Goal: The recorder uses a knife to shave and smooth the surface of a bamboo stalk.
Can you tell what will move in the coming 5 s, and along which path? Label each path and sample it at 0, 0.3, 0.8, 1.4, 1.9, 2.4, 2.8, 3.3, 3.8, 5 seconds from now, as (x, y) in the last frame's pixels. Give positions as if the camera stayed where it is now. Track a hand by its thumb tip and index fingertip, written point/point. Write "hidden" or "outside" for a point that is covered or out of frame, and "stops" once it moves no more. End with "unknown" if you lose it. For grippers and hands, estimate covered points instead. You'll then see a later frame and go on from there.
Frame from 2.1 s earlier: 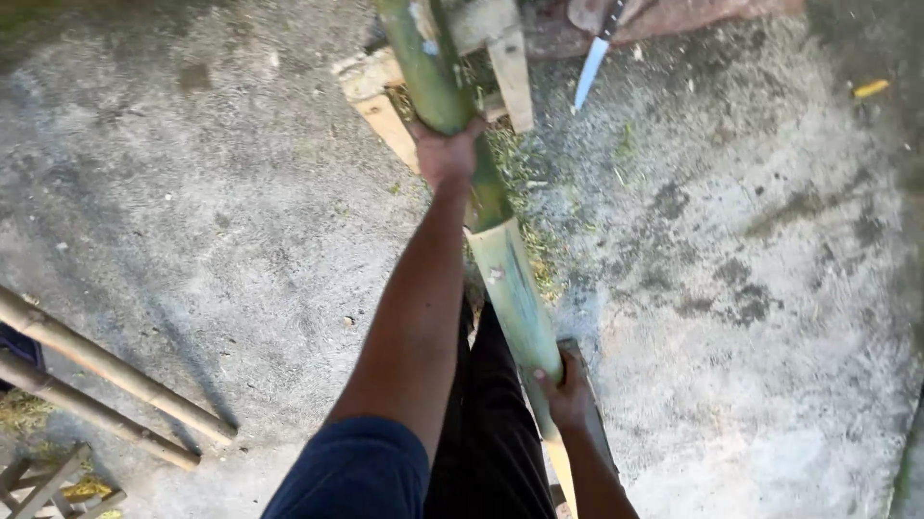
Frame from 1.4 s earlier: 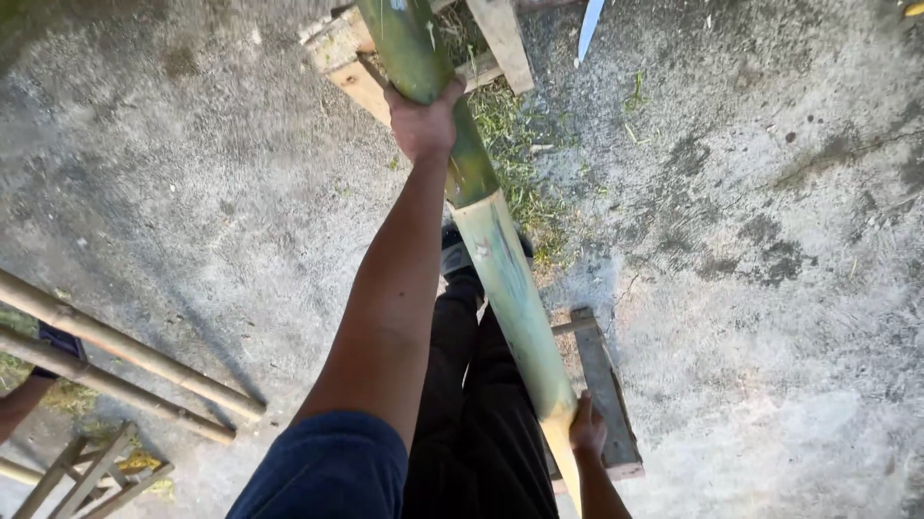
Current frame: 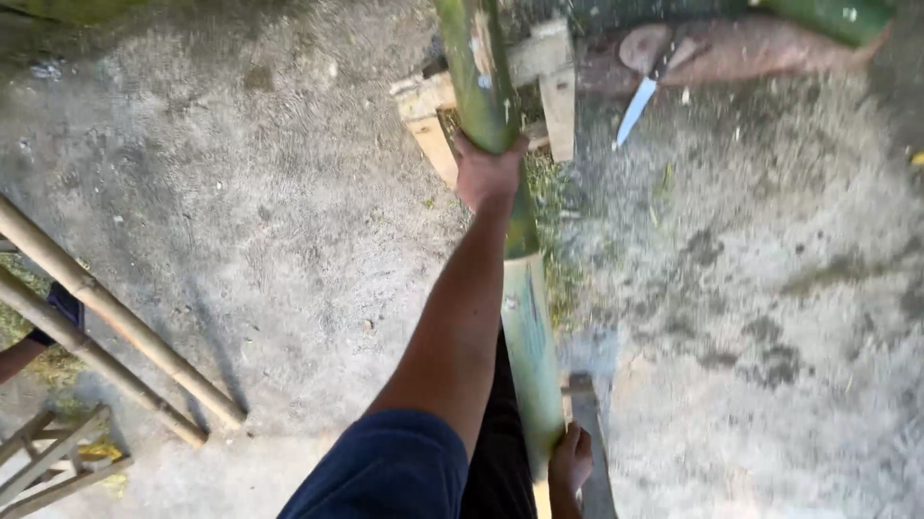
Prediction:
long green bamboo stalk: (518, 231) (521, 231) (493, 166) (481, 178) (488, 181) (483, 194) (475, 193) (479, 137) (476, 136) (477, 128)
small wooden sawhorse: (488, 98) (488, 98) (488, 98) (483, 132) (478, 114) (494, 138) (487, 139) (498, 148) stops
left hand: (523, 140)/(457, 136) (521, 147)/(464, 149) (521, 156)/(461, 156) (415, 151)/(421, 141) (412, 124)/(420, 124) (421, 141)/(420, 143) (426, 167)/(426, 155) outside outside outside
right hand: (576, 424)/(571, 428) (583, 234)/(593, 224) (429, 62)/outside (424, 91)/(482, 25) (431, 82)/(489, 15) (438, 94)/(487, 27) (431, 101)/(486, 40) (440, 118)/(493, 67) (438, 110)/(493, 66) (438, 110)/(495, 63)

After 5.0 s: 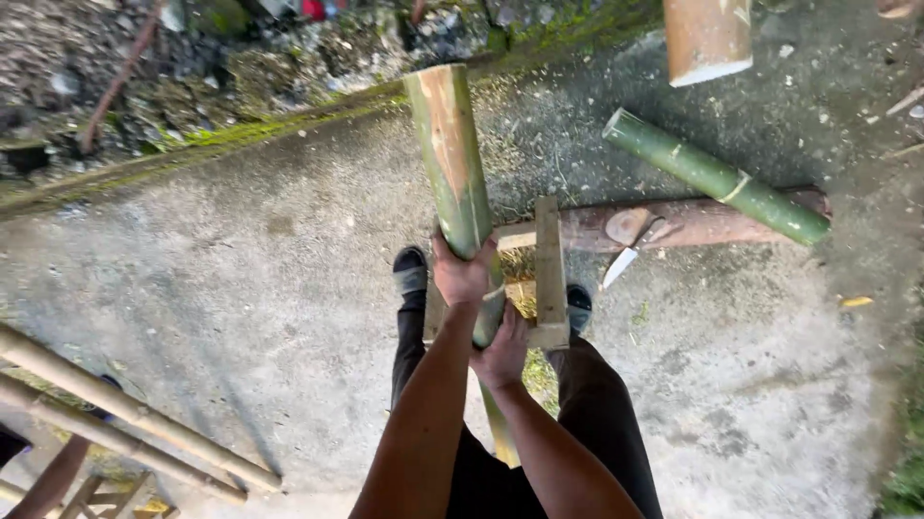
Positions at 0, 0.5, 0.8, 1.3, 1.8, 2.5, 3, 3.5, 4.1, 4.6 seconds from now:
small wooden sawhorse: (508, 288) (508, 288) (505, 301) (505, 290) (494, 272) (503, 260) (506, 258) (488, 274) (489, 270) (486, 284)
left hand: (493, 239)/(438, 220) (487, 234)/(457, 218) (460, 287)/(467, 278) (514, 288)/(527, 280) (501, 282)/(514, 281) (499, 278)/(507, 277) (501, 286)/(507, 275) (417, 259)/(382, 259) (408, 278)/(407, 277) (408, 294)/(409, 292)
right hand: (457, 336)/(510, 299) (463, 328)/(515, 293) (462, 317)/(510, 274) (458, 311)/(497, 271) (458, 319)/(494, 275) (463, 318)/(507, 268) (457, 323)/(505, 269) (559, 266)/(575, 260) (564, 266)/(572, 265) (566, 279)/(572, 269)

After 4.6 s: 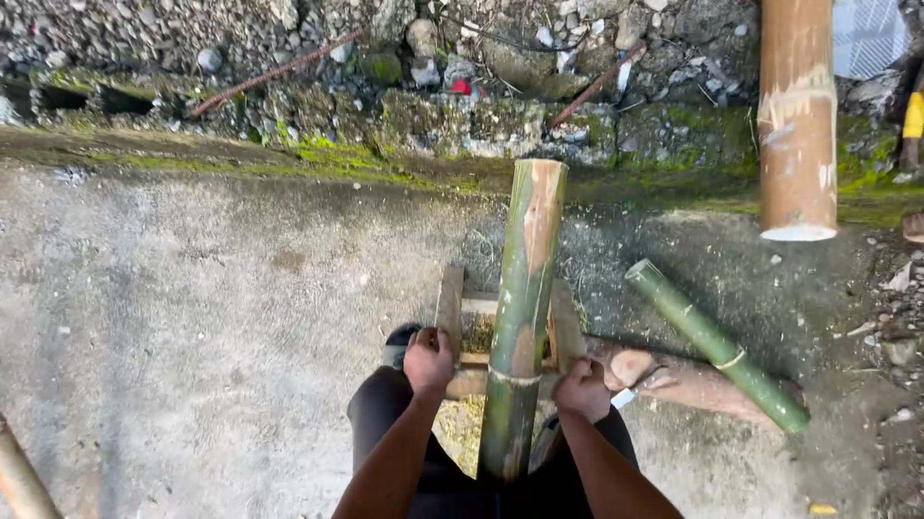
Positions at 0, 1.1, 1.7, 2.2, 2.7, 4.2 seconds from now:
long green bamboo stalk: (514, 375) (514, 375) (514, 375) (514, 375) (471, 378) (551, 362)
small wooden sawhorse: (508, 346) (508, 368) (506, 382) (509, 384) (519, 407) (519, 407)
left hand: (441, 328)/(437, 332) (435, 333)/(435, 337) (438, 334)/(436, 339) (438, 335)/(436, 338) (517, 355)/(446, 309) (535, 315)/(519, 295)
right hand: (585, 350)/(585, 352) (585, 345)/(599, 345) (590, 344)/(601, 347) (583, 342)/(598, 342) (669, 363)/(684, 373) unknown

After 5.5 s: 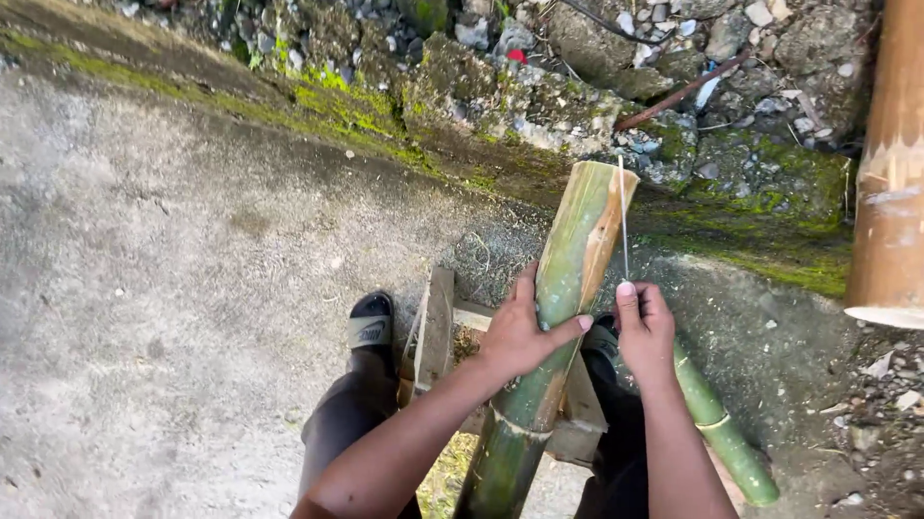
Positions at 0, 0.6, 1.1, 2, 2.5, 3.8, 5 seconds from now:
long green bamboo stalk: (537, 389) (549, 397) (565, 390) (573, 390) (575, 388) (571, 393) (571, 384)
knife with dark handle: (625, 252) (592, 315) (564, 295) (566, 278) (564, 263) (557, 249) (668, 214)
left hand: (589, 325)/(526, 260) (594, 341)/(534, 263) (601, 360)/(547, 280) (603, 356)/(555, 283) (605, 354)/(555, 283) (603, 356)/(553, 284) (603, 346)/(556, 279)
right hand: (621, 287)/(617, 298) (629, 316)/(639, 329) (617, 278)/(677, 282) (624, 259)/(692, 258) (625, 252)/(695, 255) (619, 256)/(691, 260) (724, 236)/(718, 282)

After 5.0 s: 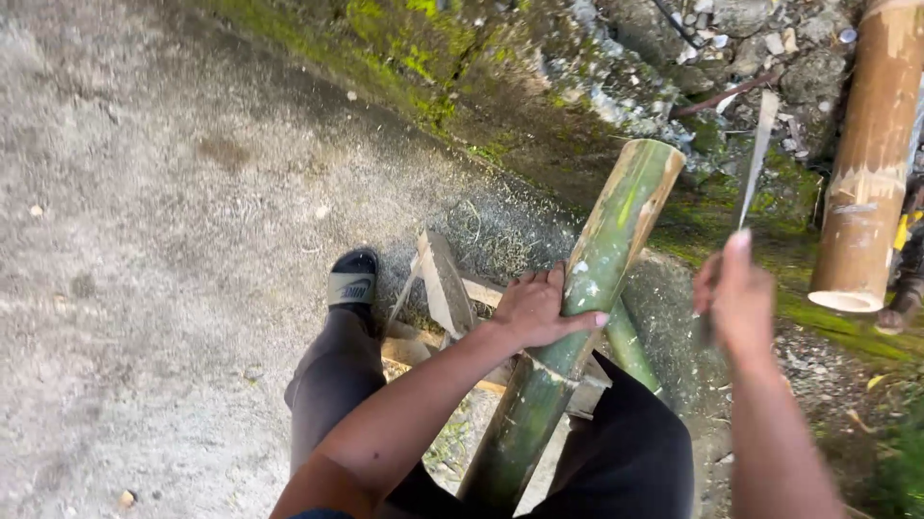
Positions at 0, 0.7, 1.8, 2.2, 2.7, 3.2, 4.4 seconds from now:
long green bamboo stalk: (550, 363) (526, 326) (518, 332) (510, 336) (512, 352) (500, 357) (526, 363)
knife with dark handle: (748, 202) (645, 261) (685, 255) (675, 312) (638, 332) (585, 344) (651, 406)
left hand: (604, 326)/(555, 263) (597, 321)/(550, 254) (598, 327)/(553, 253) (588, 330)/(549, 259) (555, 348)/(523, 307) outside (580, 372)/(571, 306)
right hand: (728, 240)/(710, 279) (621, 273)/(616, 293) (672, 266)/(638, 285) (676, 306)/(634, 321) (617, 330)/(603, 338) (595, 325)/(584, 334) (668, 389)/(650, 396)

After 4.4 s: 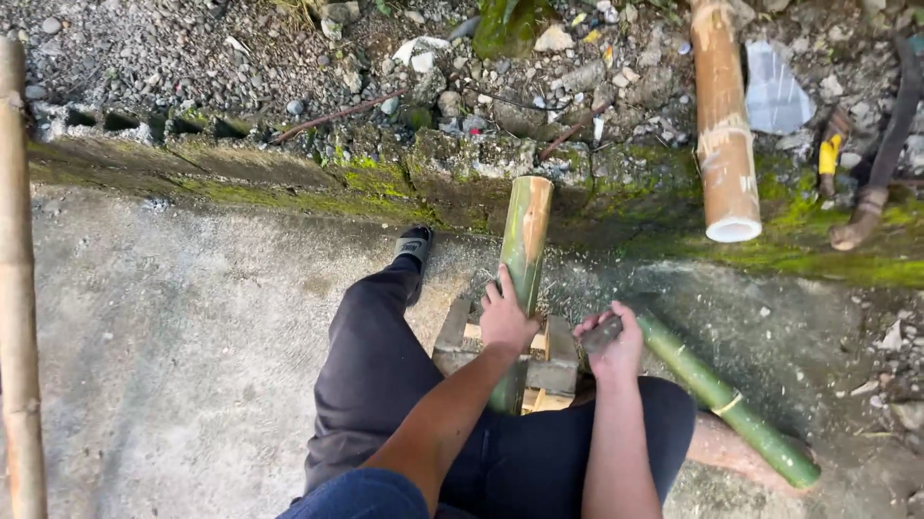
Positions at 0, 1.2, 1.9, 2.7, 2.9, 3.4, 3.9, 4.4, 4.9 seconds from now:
knife with dark handle: (614, 326) (569, 285) (570, 268) (521, 174) (521, 180) (524, 181) (523, 181) (525, 186) (522, 196)
left hand: (541, 319)/(497, 265) (536, 308)/(491, 256) (537, 263)/(517, 255) (506, 177)/(468, 181) (509, 184)/(470, 185) (520, 182)/(491, 186) (520, 181)/(495, 179) (520, 186)/(494, 184) (518, 194)/(492, 195)
right hand: (617, 304)/(609, 318) (571, 273)/(566, 282) (564, 257)/(549, 281) (548, 156)/(563, 172) (546, 161)/(557, 178) (554, 154)/(558, 171) (556, 157)/(560, 175) (556, 164)/(562, 184) (554, 174)/(562, 196)

